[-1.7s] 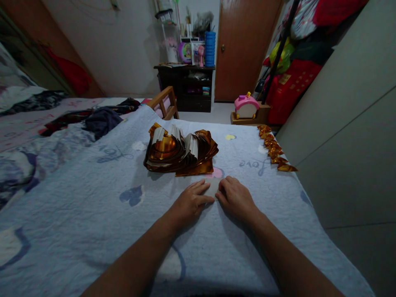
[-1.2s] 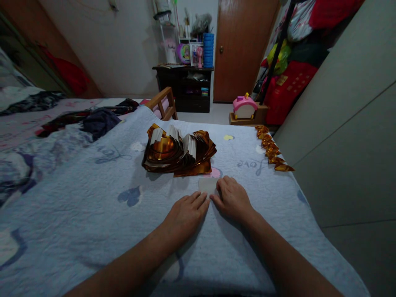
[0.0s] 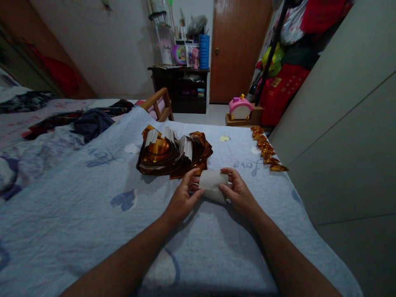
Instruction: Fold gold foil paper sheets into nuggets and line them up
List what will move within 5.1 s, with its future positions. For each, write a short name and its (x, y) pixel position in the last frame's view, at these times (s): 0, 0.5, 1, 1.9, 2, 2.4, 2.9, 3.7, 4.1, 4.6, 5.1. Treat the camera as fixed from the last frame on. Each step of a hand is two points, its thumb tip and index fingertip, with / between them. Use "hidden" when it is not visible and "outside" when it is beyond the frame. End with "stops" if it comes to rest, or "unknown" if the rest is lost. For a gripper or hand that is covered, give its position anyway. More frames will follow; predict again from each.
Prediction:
gold foil paper sheet with white back: (213, 184) (211, 191) (213, 194) (211, 190) stops
left hand: (204, 190)/(201, 172) (204, 191)/(206, 180) (207, 196)/(204, 181) (203, 202)/(209, 204) (205, 200)/(208, 204) (204, 195)/(203, 184) (200, 190)/(203, 185) (202, 192)/(204, 186) (201, 193)/(204, 185) (201, 193)/(204, 186) (202, 196)/(206, 192)
right hand: (220, 187)/(221, 173) (225, 190)/(217, 182) (217, 198)/(211, 190) (218, 199)/(214, 198) (220, 197)/(217, 196) (218, 188)/(218, 181) (218, 188)/(216, 190) (218, 186)/(215, 186) stops

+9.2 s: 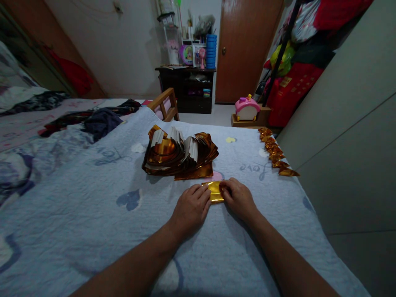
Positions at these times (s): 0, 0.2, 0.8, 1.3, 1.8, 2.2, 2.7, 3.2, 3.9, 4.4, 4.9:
left hand: (210, 200)/(212, 194) (210, 200)/(212, 194) (209, 200)/(212, 192) (210, 200)/(215, 193) (211, 202)/(216, 194) (213, 204)/(219, 196) (213, 204)/(219, 196) (213, 203)/(219, 195) (215, 205)/(219, 201) (207, 211)/(213, 210) (205, 212)/(211, 211)
right hand: (224, 189)/(219, 187) (224, 189)/(219, 187) (224, 189)/(219, 186) (224, 189)/(219, 186) (224, 189)/(218, 188) (226, 189)/(219, 187) (225, 188)/(219, 185) (226, 189)/(219, 186) (220, 194)/(220, 193) (210, 197)/(219, 193) (222, 198)/(224, 186)

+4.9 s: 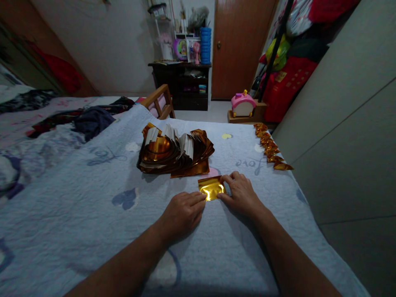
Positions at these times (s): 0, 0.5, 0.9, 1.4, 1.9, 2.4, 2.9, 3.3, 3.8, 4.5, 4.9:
left hand: (202, 208)/(208, 207) (202, 206)/(208, 204) (206, 204)/(210, 198) (206, 197)/(210, 196) (204, 194)/(204, 198) stops
right hand: (219, 193)/(220, 182) (231, 189)/(230, 182) (226, 199)/(220, 196) (220, 192)/(215, 194) (218, 191)/(217, 197) stops

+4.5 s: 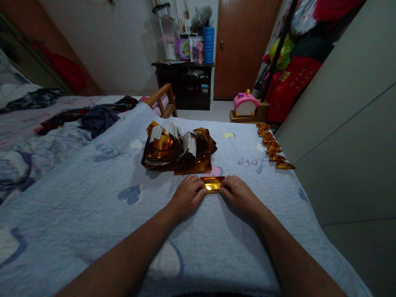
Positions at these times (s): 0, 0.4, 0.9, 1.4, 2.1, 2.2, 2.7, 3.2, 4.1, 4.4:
left hand: (207, 189)/(205, 194) (207, 190)/(204, 194) (206, 189)/(203, 195) (203, 189)/(201, 195) (203, 188)/(201, 192) (203, 189)/(201, 193) (203, 189)/(201, 193) (201, 189)/(200, 193) (209, 197)/(212, 195) (211, 199)/(213, 196)

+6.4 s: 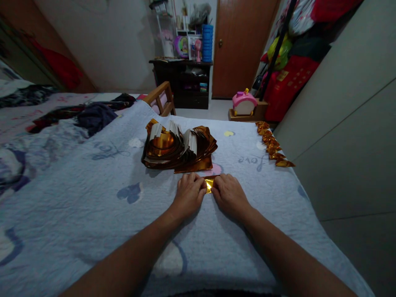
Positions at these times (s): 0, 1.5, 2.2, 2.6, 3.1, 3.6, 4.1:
left hand: (204, 188)/(204, 189) (203, 188)/(205, 189) (205, 189)/(204, 172) (206, 191)/(206, 180) (199, 196)/(207, 195) (201, 198)/(209, 191) (202, 187)/(205, 187)
right hand: (213, 187)/(214, 188) (226, 185)/(221, 174) (222, 185)/(219, 176) (221, 188)/(218, 179) (226, 193)/(218, 182) (227, 193)/(218, 190) (224, 188)/(218, 183)

